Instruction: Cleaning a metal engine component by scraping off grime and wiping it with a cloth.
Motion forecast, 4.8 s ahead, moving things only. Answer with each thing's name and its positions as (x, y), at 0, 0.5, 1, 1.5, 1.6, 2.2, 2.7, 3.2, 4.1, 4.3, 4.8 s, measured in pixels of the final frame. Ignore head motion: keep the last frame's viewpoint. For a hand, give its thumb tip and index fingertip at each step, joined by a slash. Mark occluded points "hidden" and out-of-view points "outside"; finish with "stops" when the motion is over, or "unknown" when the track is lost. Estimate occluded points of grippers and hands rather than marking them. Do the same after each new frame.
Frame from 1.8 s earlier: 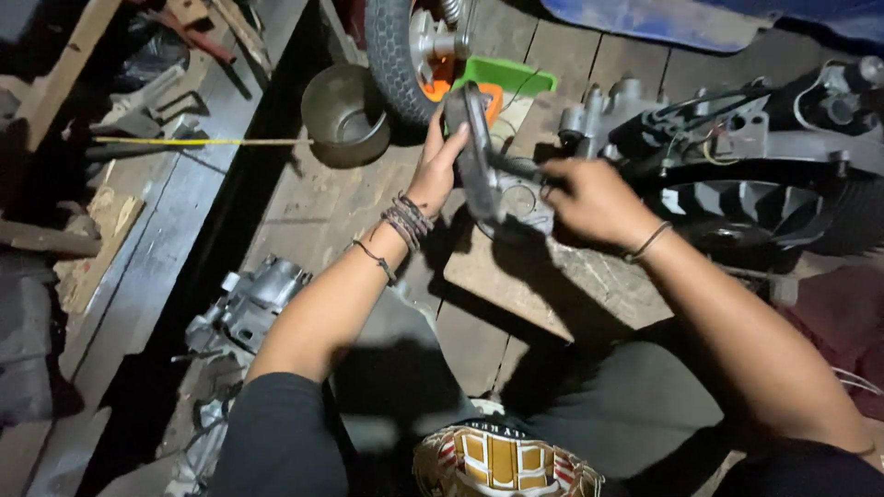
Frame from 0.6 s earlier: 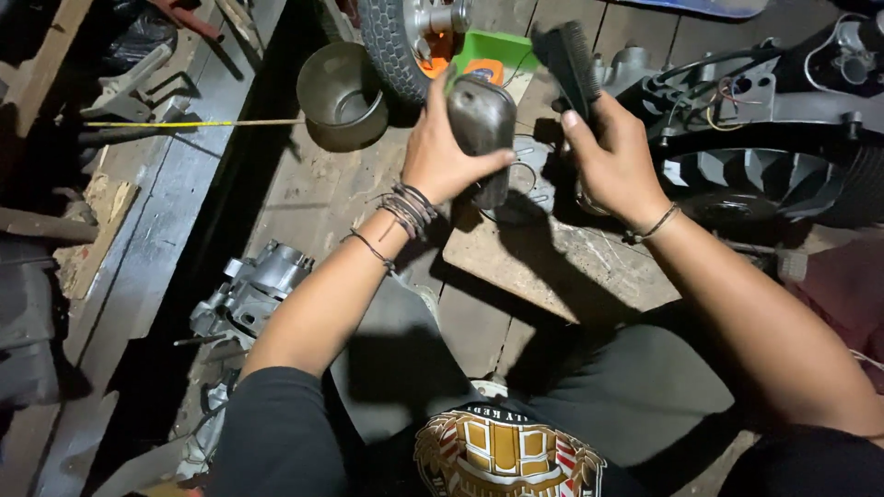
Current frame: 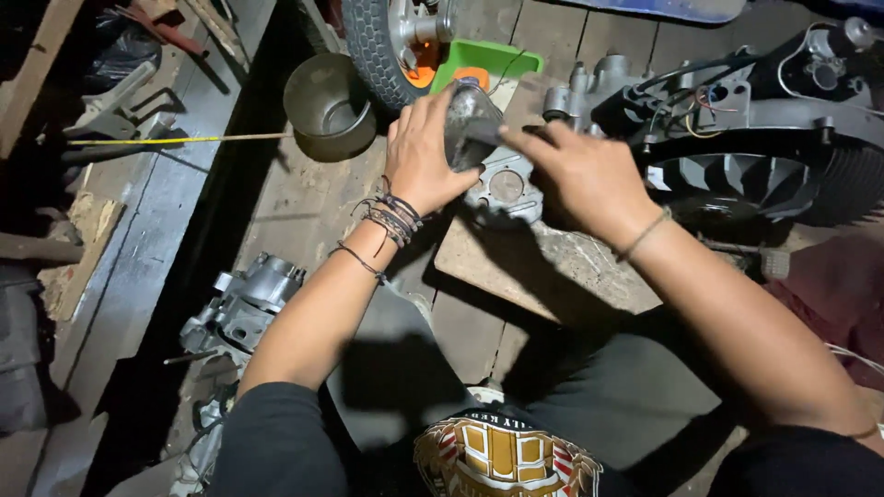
grimy metal engine cover: (467, 127) (450, 132) (457, 142) (483, 149) (481, 150) (474, 144) (471, 148) (468, 144) (469, 153) (464, 145) (460, 149)
black brush with pointed handle: (518, 139) (517, 125) (624, 112) (617, 159) (595, 160) (570, 190) (573, 183) (554, 200) (541, 227) (556, 230) (555, 225)
left hand: (468, 170)/(450, 87) (453, 175)/(435, 91) (465, 183)/(446, 102) (483, 192)/(488, 110) (484, 191)/(485, 111) (478, 185)/(473, 107) (479, 189)/(473, 108) (476, 183)/(470, 104) (470, 192)/(474, 112) (467, 184)/(466, 103) (467, 191)/(479, 110)
right hand: (550, 161)/(514, 117) (553, 164)/(519, 118) (597, 82)/(566, 118) (555, 121)/(550, 136) (543, 129)/(541, 143) (522, 147)/(510, 145) (519, 152)/(506, 145) (510, 163)/(501, 154) (509, 167)/(503, 159) (513, 171)/(507, 163) (511, 175)/(508, 170)

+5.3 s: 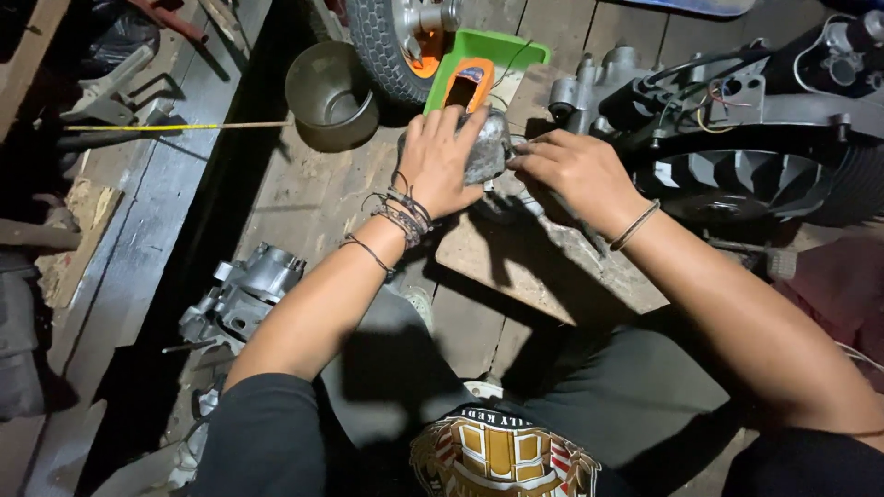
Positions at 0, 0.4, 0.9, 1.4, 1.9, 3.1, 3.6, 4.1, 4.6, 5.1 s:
black brush with pointed handle: (570, 214) (568, 221) (566, 222) (553, 228) (557, 226) (546, 120) (532, 136) (520, 150) (536, 137) (536, 124)
left hand: (473, 187)/(483, 107) (475, 176)/(484, 94) (467, 170)/(487, 98) (469, 176)/(482, 102) (471, 176)/(479, 99) (472, 176)/(468, 94) stops
right hand: (522, 168)/(523, 170) (521, 173)/(514, 162) (523, 174)/(515, 157) (520, 176)/(511, 158) (519, 176)/(512, 159) (558, 151)/(563, 153) (553, 159)/(547, 140) (547, 167)/(537, 150) (557, 159)/(551, 137) (556, 153)/(541, 131)

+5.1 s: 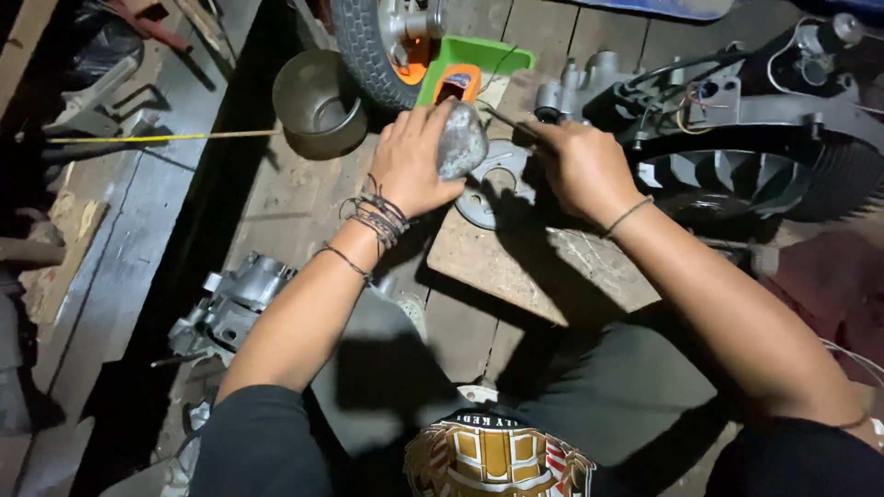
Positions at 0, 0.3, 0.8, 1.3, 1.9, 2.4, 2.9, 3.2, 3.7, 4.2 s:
black brush with pointed handle: (522, 128) (524, 124) (508, 135) (524, 137) (514, 137) (531, 122) (534, 115) (533, 126) (519, 137) (513, 130)
right hand: (542, 156)/(527, 135) (542, 153)/(530, 130) (532, 161)/(516, 132) (538, 160)/(522, 128) (546, 167)/(530, 127) (552, 159)/(536, 123) (554, 159)/(551, 132) (552, 163)/(554, 142) (527, 163)/(530, 150) (518, 149)/(512, 144)

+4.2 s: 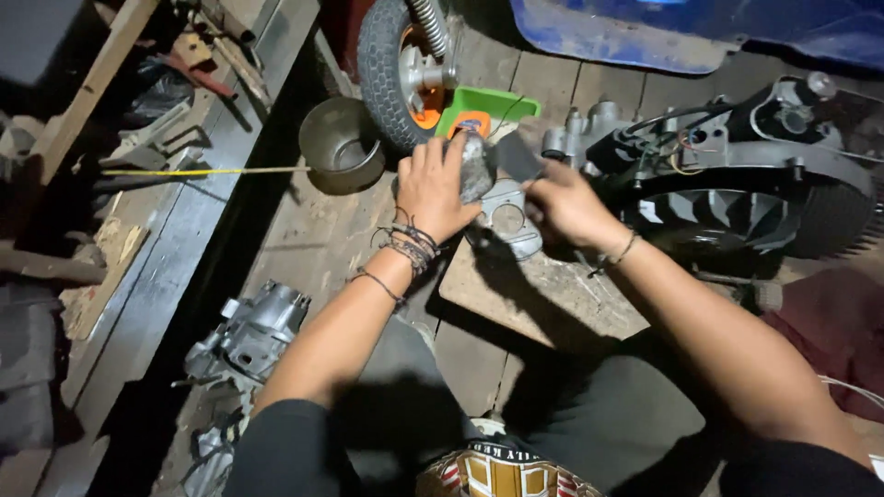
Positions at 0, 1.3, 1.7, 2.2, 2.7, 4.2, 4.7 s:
black brush with pointed handle: (525, 166) (518, 150) (531, 148) (508, 148) (513, 163) (530, 153) (516, 168)
right hand: (530, 183)/(524, 178) (509, 183)/(511, 170) (522, 173)/(518, 163) (504, 179)/(508, 164) (511, 188)/(513, 182) (540, 187)/(542, 161) (536, 199)/(537, 181)

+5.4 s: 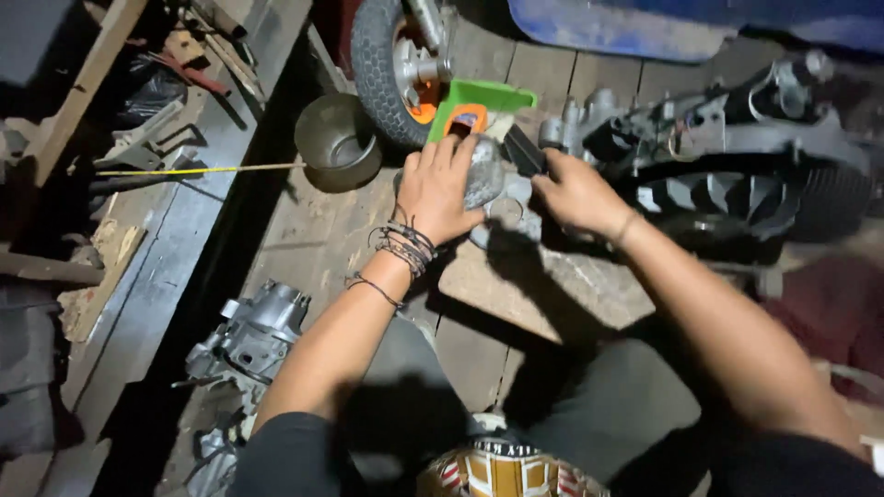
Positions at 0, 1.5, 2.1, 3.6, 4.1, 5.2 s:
grimy metal engine cover: (468, 173) (482, 168) (477, 164) (472, 149) (452, 147) (420, 138)
black brush with pointed handle: (530, 159) (601, 155) (598, 160) (554, 194) (597, 174) (548, 212)
left hand: (477, 210)/(471, 132) (485, 205)/(479, 131) (480, 202)/(471, 128) (458, 141)/(466, 136) (472, 160)/(419, 114) (433, 138)/(381, 126)
right hand: (537, 181)/(538, 170) (561, 142)/(577, 137) (554, 150)/(545, 143) (505, 188)/(508, 185) (546, 160)/(537, 134) (503, 215)/(496, 210)

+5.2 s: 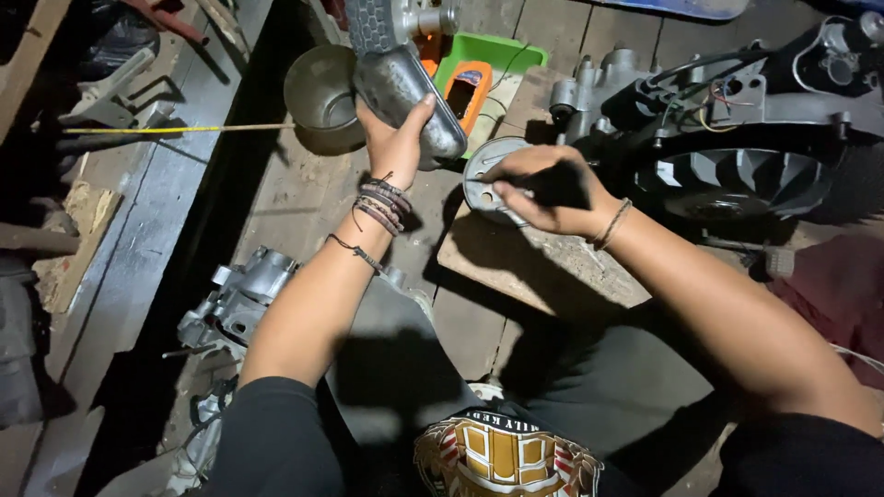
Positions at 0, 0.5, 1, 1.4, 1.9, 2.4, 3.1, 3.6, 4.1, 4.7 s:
grimy metal engine cover: (412, 102) (423, 115) (430, 118) (460, 101) (468, 106) (470, 102) (474, 106) (434, 99) (472, 105) (500, 124)
black brush with pointed handle: (550, 184) (556, 187) (535, 180) (618, 143) (600, 156) (599, 154) (610, 144) (603, 152) (592, 154) (620, 143)
left hand: (426, 102)/(368, 88) (436, 106)/(388, 96) (454, 106)/(393, 93) (478, 152)/(425, 64) (483, 156)/(433, 66) (488, 157)/(439, 65) (482, 160)/(443, 67) (456, 134)/(397, 65) (480, 160)/(438, 67) (479, 176)/(490, 86)
right hand: (502, 186)/(493, 181) (506, 174)/(505, 173) (498, 175)/(493, 172) (556, 121)/(540, 102) (544, 129)/(536, 109) (545, 126)/(538, 106) (553, 124)/(545, 107) (548, 131)/(539, 116) (540, 128)/(533, 110) (567, 115)/(558, 94)

